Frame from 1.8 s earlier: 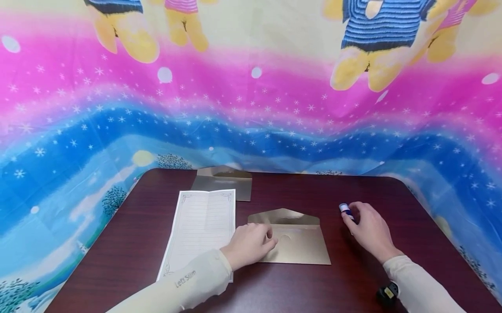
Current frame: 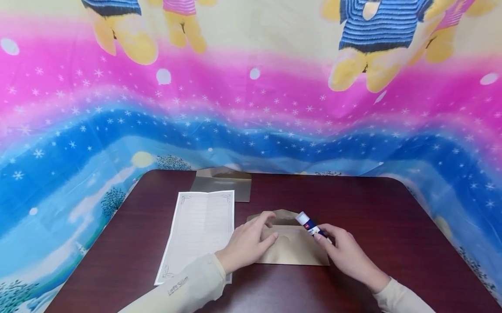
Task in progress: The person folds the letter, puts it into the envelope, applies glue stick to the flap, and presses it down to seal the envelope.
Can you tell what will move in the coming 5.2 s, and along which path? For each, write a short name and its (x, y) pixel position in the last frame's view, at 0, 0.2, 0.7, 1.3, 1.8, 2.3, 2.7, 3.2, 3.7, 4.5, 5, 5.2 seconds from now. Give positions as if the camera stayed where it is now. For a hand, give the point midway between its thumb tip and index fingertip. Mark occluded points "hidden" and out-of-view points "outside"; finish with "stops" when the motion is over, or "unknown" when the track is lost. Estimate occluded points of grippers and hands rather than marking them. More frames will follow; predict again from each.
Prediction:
blue and white glue stick: (311, 228) (301, 238) (292, 254) (292, 269) (291, 274) (291, 275) (286, 273) (284, 271) (287, 274) (302, 261) (302, 252) (301, 251)
translucent glue stick cap: (302, 217) (291, 228) (278, 248) (274, 263) (271, 264) (273, 266) hidden hidden hidden (253, 234) (244, 216) (245, 206)
left hand: (280, 227) (284, 228) (284, 252) (284, 270) (280, 271) (282, 272) (280, 271) (276, 265) (276, 268) (254, 243) (251, 217) (251, 209)
right hand: (315, 234) (304, 246) (293, 261) (282, 277) (283, 283) (281, 283) (278, 280) (281, 275) (280, 280) (293, 268) (295, 256) (293, 253)

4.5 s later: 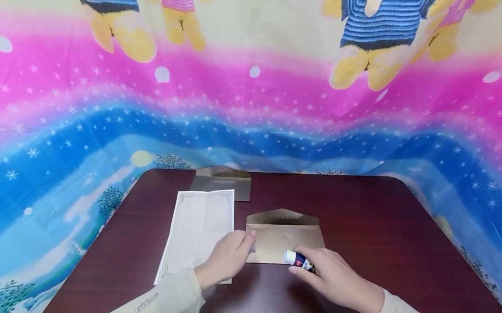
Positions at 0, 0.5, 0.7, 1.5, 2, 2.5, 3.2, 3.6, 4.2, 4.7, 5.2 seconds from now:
blue and white glue stick: (302, 262) (303, 252) (302, 252) (300, 254) (301, 255) (302, 247) (293, 237) (280, 235) stops
translucent glue stick cap: (253, 234) (244, 216) (244, 206) stops
left hand: (254, 243) (251, 217) (251, 208) (249, 207) (249, 208) (262, 198) (296, 236) (283, 229) (278, 230) stops
right hand: (294, 268) (296, 257) (294, 253) (292, 255) (293, 257) (296, 245) (293, 232) (286, 240) (289, 248) stops

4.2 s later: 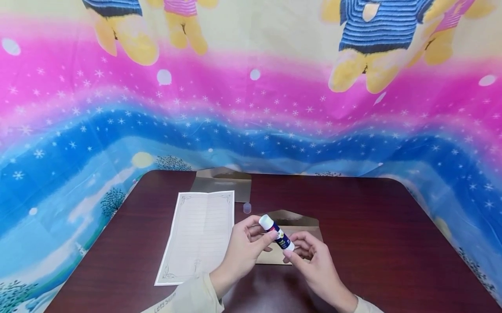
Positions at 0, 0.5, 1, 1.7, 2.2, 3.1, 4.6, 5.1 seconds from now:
blue and white glue stick: (278, 235) (279, 235) (280, 235) (282, 236) (280, 236) (304, 224) (300, 221) (298, 216)
left hand: (278, 230) (278, 230) (279, 231) (280, 232) (279, 233) (269, 232) (260, 256) (259, 257)
right hand: (289, 248) (288, 245) (289, 247) (292, 249) (291, 252) (310, 228) (305, 220) (304, 215)

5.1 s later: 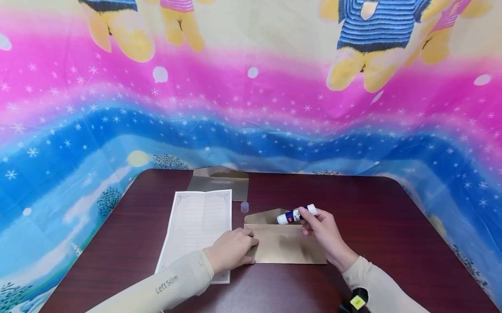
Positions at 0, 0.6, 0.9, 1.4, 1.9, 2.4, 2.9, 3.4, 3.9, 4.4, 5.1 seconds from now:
blue and white glue stick: (296, 215) (276, 221) (270, 221) (273, 221) (282, 220) (296, 220) (299, 212) (270, 222) (284, 221) (299, 220) (305, 209)
right hand: (302, 214) (276, 221) (269, 222) (273, 223) (283, 222) (297, 221) (299, 214) (270, 224) (285, 223) (299, 220) (306, 210)

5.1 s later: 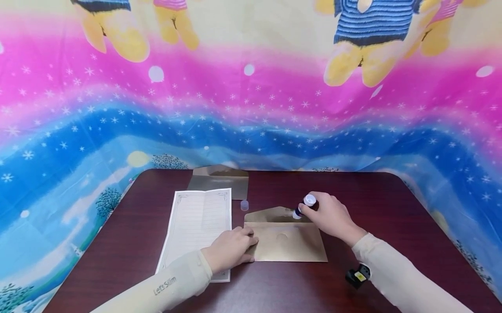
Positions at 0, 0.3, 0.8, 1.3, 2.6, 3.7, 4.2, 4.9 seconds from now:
blue and white glue stick: (304, 207) (299, 207) (288, 217) (282, 219) (270, 226) (270, 229) (272, 232) (273, 236)
left hand: (258, 253) (259, 249) (259, 245) (272, 233) (279, 221) (279, 225) (282, 230) (283, 237)
right hand: (305, 208) (304, 206) (296, 214) (290, 217) (272, 244) (273, 249) (274, 254) (276, 254)

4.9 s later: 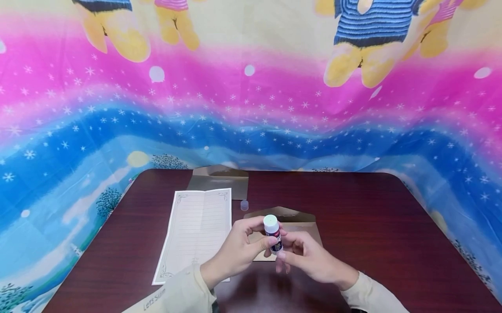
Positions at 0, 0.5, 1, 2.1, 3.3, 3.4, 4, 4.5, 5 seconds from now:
blue and white glue stick: (274, 236) (277, 240) (271, 233) (295, 217) (296, 216) (296, 216) (293, 219) (286, 229) (282, 239)
translucent glue stick cap: (245, 205) (245, 205) (245, 205) (245, 205) (252, 192) (253, 193) (256, 207) (258, 221) (260, 236)
left hand: (284, 237) (287, 242) (281, 232) (253, 203) (255, 190) (256, 191) (262, 209) (263, 222) (265, 239)
right hand: (276, 254) (270, 250) (273, 240) (297, 224) (300, 220) (301, 220) (298, 221) (290, 231) (285, 241)

